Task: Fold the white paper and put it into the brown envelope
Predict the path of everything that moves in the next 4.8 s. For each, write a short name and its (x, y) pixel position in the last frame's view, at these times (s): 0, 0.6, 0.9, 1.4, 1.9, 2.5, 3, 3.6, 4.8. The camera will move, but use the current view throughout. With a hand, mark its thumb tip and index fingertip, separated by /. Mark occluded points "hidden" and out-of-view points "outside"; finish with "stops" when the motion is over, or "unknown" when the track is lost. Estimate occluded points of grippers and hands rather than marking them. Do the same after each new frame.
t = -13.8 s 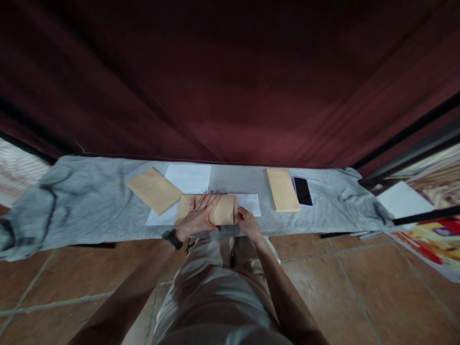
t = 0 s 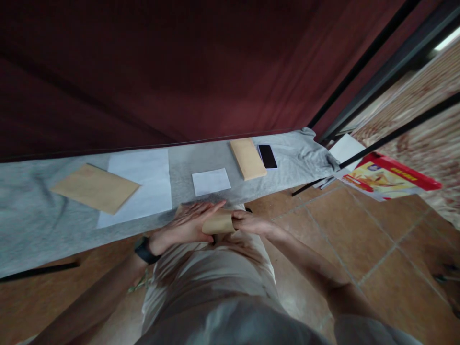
brown envelope: (208, 220) (197, 210) (196, 209) (192, 204) (189, 200) (180, 199) (176, 194) (166, 193) (165, 194)
folded white paper: (211, 181) (211, 181) (211, 181) (211, 181) (211, 181) (211, 181) (211, 181) (213, 182) (234, 189)
left hand: (212, 239)/(222, 204) (206, 223)/(213, 188) (206, 220)/(210, 186) (204, 217)/(213, 190) (201, 214)/(205, 185) (197, 209)/(202, 183) (198, 205)/(201, 178) (187, 206)/(190, 175) (215, 207)/(212, 193)
right hand: (231, 224)/(229, 227) (224, 224)/(214, 219) (222, 218)/(215, 217) (220, 201)/(217, 202) (214, 193)/(214, 197) (220, 195)/(214, 188) (222, 188)/(216, 183) (223, 184)/(229, 181) (247, 195)/(253, 197)

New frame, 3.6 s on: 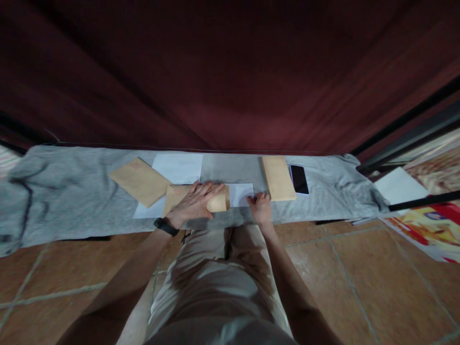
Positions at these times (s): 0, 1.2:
folded white paper: (239, 195) (260, 208)
left hand: (212, 214)/(221, 186) (240, 225)/(238, 208)
right hand: (249, 199)/(255, 197) (274, 219)/(280, 223)

